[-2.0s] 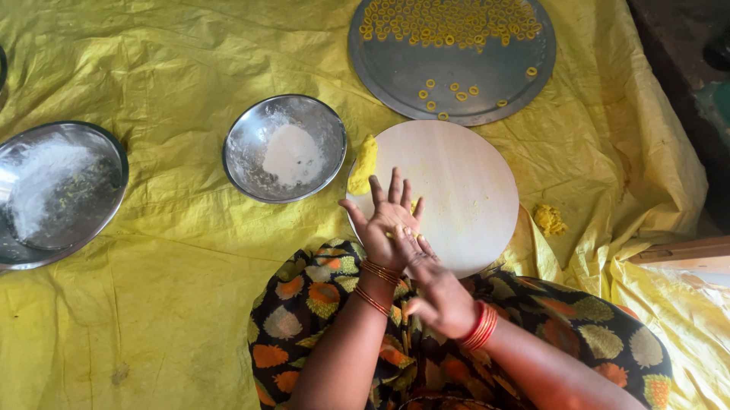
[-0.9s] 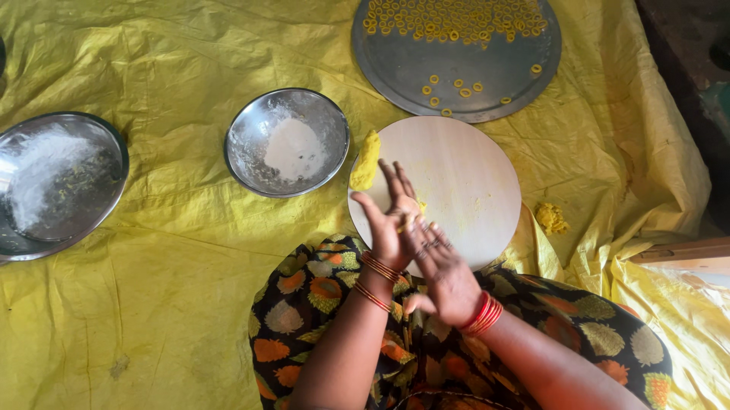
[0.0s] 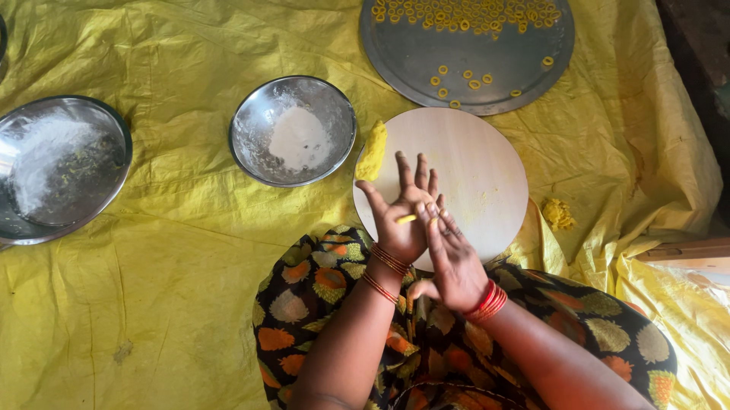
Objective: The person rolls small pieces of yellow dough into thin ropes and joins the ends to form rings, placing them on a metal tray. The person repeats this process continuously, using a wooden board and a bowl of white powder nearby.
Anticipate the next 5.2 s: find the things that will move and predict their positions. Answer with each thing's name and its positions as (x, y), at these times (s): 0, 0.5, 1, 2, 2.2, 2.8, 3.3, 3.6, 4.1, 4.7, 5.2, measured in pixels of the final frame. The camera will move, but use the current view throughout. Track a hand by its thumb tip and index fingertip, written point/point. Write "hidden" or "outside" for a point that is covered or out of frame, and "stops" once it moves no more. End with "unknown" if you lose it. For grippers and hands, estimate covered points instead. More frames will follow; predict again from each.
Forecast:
thin yellow dough rope: (409, 218) (404, 223) (413, 248) (409, 230) (402, 230) (410, 228) (413, 208) (413, 208) (414, 206) (408, 211) (433, 214)
left hand: (357, 186)/(405, 149) (340, 191)/(382, 153) (347, 191)/(386, 160) (360, 195)/(394, 160) (348, 190)/(377, 152) (355, 190)/(393, 154) (360, 183)/(417, 144) (359, 183)/(420, 142) (357, 182)/(413, 140) (348, 186)/(395, 148) (389, 193)/(437, 162)
right hand: (412, 295)/(435, 212) (415, 305)/(423, 224) (419, 254)/(411, 231) (408, 294)/(419, 215) (404, 309)/(410, 228) (440, 273)/(416, 231) (440, 227)/(443, 205) (440, 223)/(440, 209) (421, 263)/(438, 205) (438, 274)/(434, 214) (419, 260)/(451, 182)

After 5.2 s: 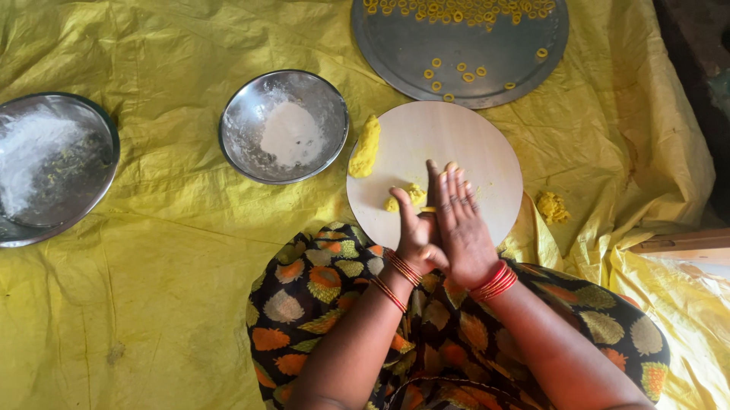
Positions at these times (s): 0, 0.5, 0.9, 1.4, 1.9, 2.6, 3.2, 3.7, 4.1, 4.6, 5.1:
thin yellow dough rope: (430, 210) (431, 207) (403, 211) (399, 211) (403, 218) (402, 213) (406, 212) (403, 219) (421, 217) (422, 214) (404, 210)
left hand: (385, 189)/(433, 157) (380, 192)/(416, 151) (349, 187)/(384, 142) (344, 189)/(373, 145) (332, 187)/(370, 140) (338, 180)/(383, 141) (350, 187)/(392, 143) (349, 189)/(386, 148) (380, 193)/(410, 151) (383, 192)/(412, 157) (342, 178)/(388, 139)
right hand: (416, 256)/(448, 177) (426, 256)/(442, 179) (407, 288)/(414, 207) (405, 292)/(409, 210) (402, 300)/(398, 224) (473, 257)/(466, 188) (406, 297)/(421, 211) (408, 301)/(417, 215) (422, 282)/(437, 200) (418, 275)/(434, 196) (454, 213)/(459, 186)

